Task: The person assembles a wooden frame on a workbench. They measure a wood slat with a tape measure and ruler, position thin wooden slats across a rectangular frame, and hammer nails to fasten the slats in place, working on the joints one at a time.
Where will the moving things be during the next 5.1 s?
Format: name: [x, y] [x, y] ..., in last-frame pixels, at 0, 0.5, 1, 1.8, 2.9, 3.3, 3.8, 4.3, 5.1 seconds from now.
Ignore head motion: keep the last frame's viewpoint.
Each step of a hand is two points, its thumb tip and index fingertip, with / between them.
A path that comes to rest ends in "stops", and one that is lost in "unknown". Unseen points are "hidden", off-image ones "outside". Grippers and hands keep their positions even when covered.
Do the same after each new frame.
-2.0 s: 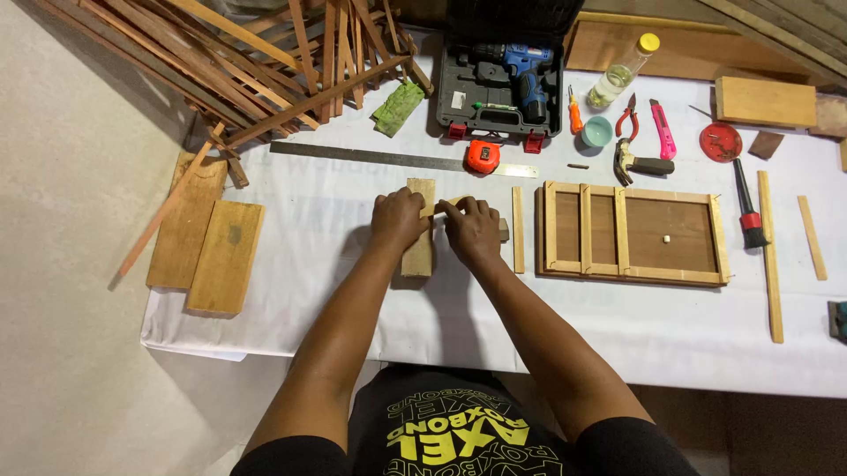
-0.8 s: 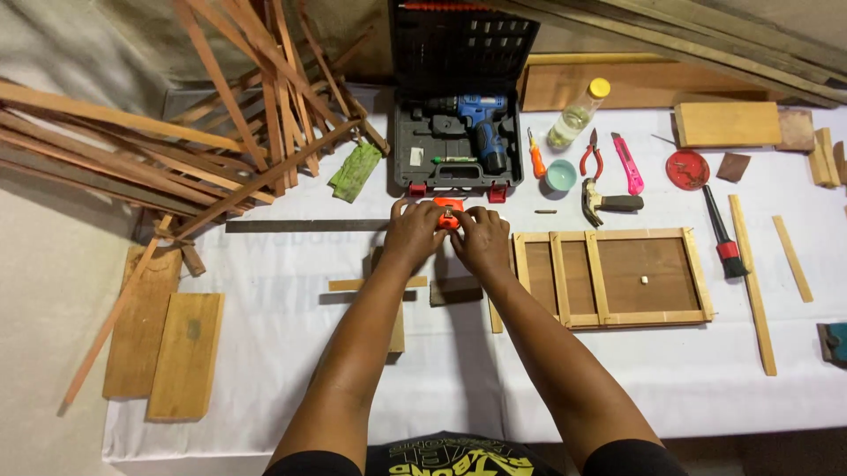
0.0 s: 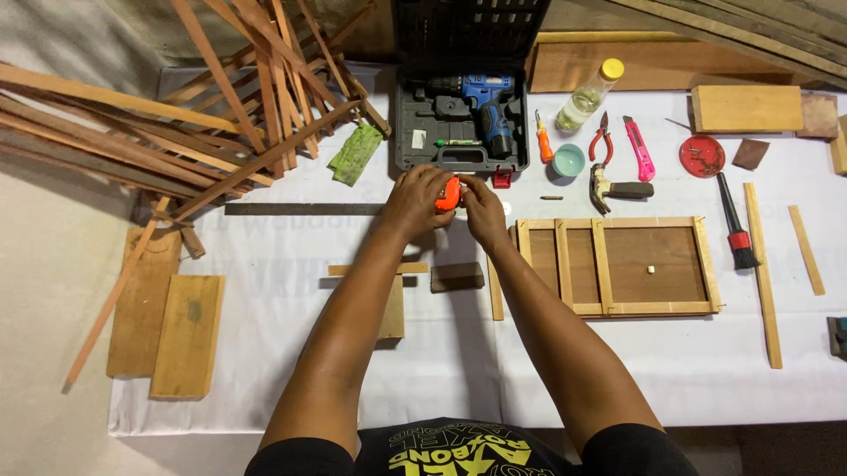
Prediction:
orange tape measure: [449, 194] [370, 230] [350, 253] [377, 259] [303, 264] [362, 268] [366, 284] [430, 234] [453, 190]
left hand: [450, 213]/[448, 170] [381, 236]/[374, 208] [342, 249]/[335, 248] [357, 264]/[356, 261] [332, 265]/[331, 260] [342, 266]/[337, 268] [390, 273]/[375, 281] [452, 233]/[428, 218] [446, 204]/[453, 173]
right hand: [463, 188]/[457, 177] [388, 219]/[384, 208] [423, 241]/[421, 246] [435, 245]/[432, 250] [434, 250]/[434, 254] [442, 255]/[443, 257] [406, 268]/[403, 272] [448, 220]/[439, 222] [454, 186]/[458, 175]

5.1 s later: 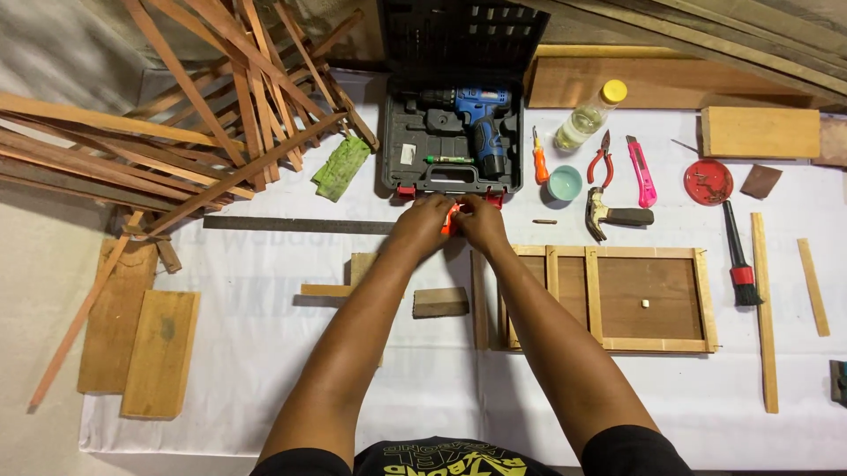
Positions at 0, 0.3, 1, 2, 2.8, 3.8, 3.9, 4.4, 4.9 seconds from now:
short thin wooden slat: [344, 291] [344, 291] [358, 302] [393, 304] [538, 286] [687, 279] [692, 280] [688, 297] [674, 300]
left hand: [443, 233]/[452, 200] [437, 236]/[447, 199] [356, 291]/[357, 273] [389, 288]/[392, 275] [519, 271]/[502, 256] [654, 275]/[638, 257] [658, 277]/[643, 258] [658, 288]/[641, 274] [651, 290]/[635, 275]
right hand: [453, 212]/[458, 199] [450, 214]/[457, 197] [376, 300]/[372, 282] [423, 304]/[422, 299] [542, 311]/[557, 302] [661, 306]/[674, 294] [665, 304]/[680, 294] [667, 312]/[670, 300] [657, 304]/[647, 294]

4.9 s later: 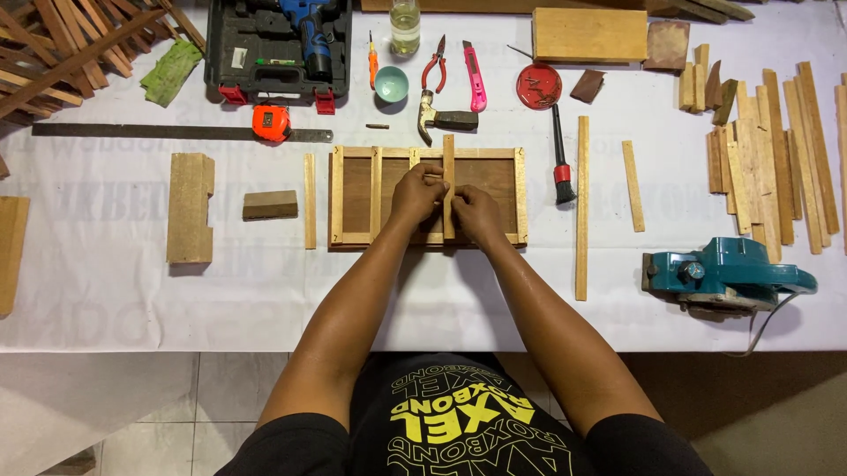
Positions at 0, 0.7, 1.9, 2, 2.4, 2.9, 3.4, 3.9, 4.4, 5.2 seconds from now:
short thin wooden slat: [449, 186] [441, 191] [441, 193] [440, 194] [451, 193] [453, 195] [429, 194] [432, 195] [439, 194] [458, 206]
left hand: [447, 185]/[440, 173] [440, 182]/[435, 177] [438, 185]/[434, 176] [436, 184]/[432, 175] [448, 184]/[444, 175] [450, 187]/[446, 172] [420, 182]/[419, 177] [422, 180]/[422, 177] [428, 180]/[426, 171] [279, 146]/[271, 121]
right hand: [454, 198]/[452, 192] [459, 183]/[463, 172] [445, 193]/[452, 187] [444, 192]/[452, 186] [455, 192]/[464, 187] [457, 194]/[466, 190] [430, 192]/[439, 187] [435, 194]/[443, 189] [436, 188]/[448, 185] [275, 153]/[280, 140]

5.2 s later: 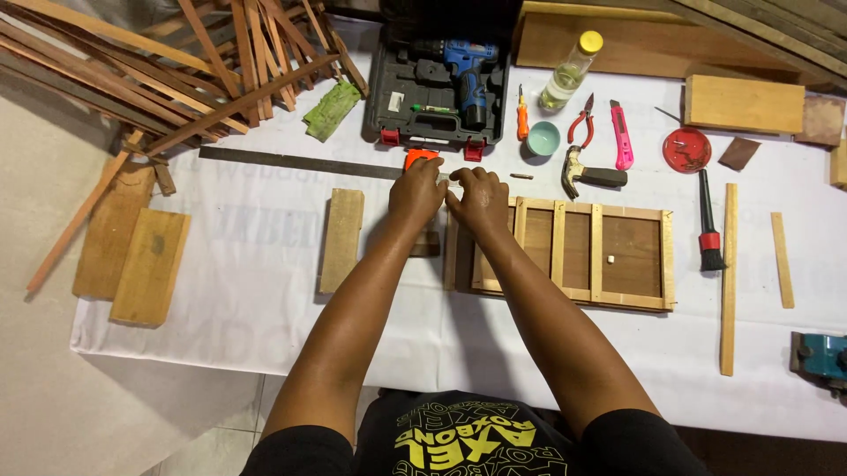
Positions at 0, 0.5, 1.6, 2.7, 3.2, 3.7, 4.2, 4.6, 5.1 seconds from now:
orange tape measure: [421, 159] [429, 171] [492, 194] [566, 198] [571, 199] [583, 199] hidden hidden hidden
rectangular wooden slat frame: [573, 251] [573, 251] [573, 251] [573, 251] [573, 251] [573, 251] [606, 268] [607, 277] [603, 270]
left hand: [446, 184]/[440, 159] [428, 188]/[438, 154] [499, 209]/[496, 184] [562, 192]/[551, 191] [563, 195]/[554, 194] [574, 196]/[565, 196] [604, 260]/[583, 249] [617, 301]/[588, 287] [594, 287]/[594, 259]
right hand: [448, 192]/[454, 179] [434, 186]/[440, 169] [503, 195]/[501, 197] [609, 207]/[608, 209] [614, 204]/[612, 206] [624, 201]/[620, 203] [601, 246]/[592, 242] [604, 272]/[597, 265] [617, 284]/[619, 277]

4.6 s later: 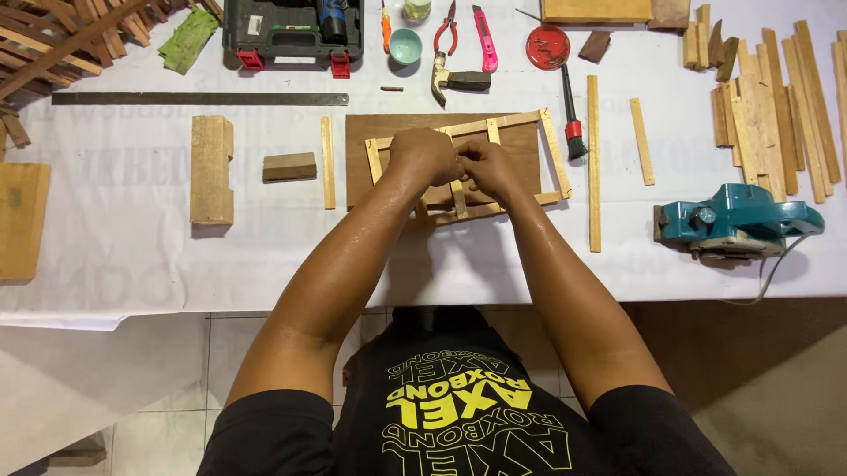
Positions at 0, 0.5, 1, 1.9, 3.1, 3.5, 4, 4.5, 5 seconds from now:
orange tape measure: hidden hidden [418, 168] [392, 153] hidden hidden [417, 181] stops
rectangular wooden slat frame: [467, 169] [468, 167] [470, 160] [441, 154] [436, 151] stops
left hand: [457, 176]/[435, 169] [452, 176]/[453, 153] [474, 164]/[446, 160] [401, 184]/[383, 181] [460, 128]/[441, 95] [453, 160]/[437, 127] [395, 177]/[392, 179] [402, 179]/[393, 181] [402, 177]/[395, 178]
right hand: [457, 160]/[454, 157] [473, 172]/[477, 167] [521, 147]/[528, 146] [526, 145]/[522, 140] [449, 118]/[442, 118] [446, 151]/[444, 154] [464, 180]/[463, 177] stops

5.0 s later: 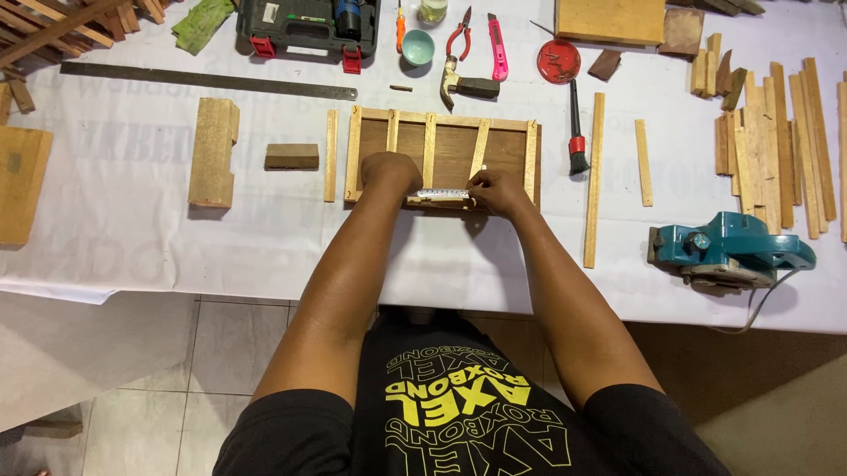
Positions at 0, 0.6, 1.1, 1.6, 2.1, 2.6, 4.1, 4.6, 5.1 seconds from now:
orange tape measure: [420, 194] [384, 159] [340, 116] [268, 76] [276, 71] [273, 62] [303, 63] stops
left hand: [404, 186]/[396, 186] [425, 183]/[403, 175] [362, 139]/[327, 79] [286, 104]/[248, 49] [291, 98]/[262, 55] [293, 92]/[267, 53] [473, 156]/[467, 142] [465, 153]/[459, 142] [465, 150]/[457, 141]
right hand: [470, 193]/[470, 191] [421, 165]/[418, 164] [360, 120]/[359, 99] [291, 85]/[289, 65] [293, 80]/[302, 63] [301, 77]/[308, 62] [478, 151]/[484, 142] [472, 149]/[476, 138] [468, 149]/[474, 138]

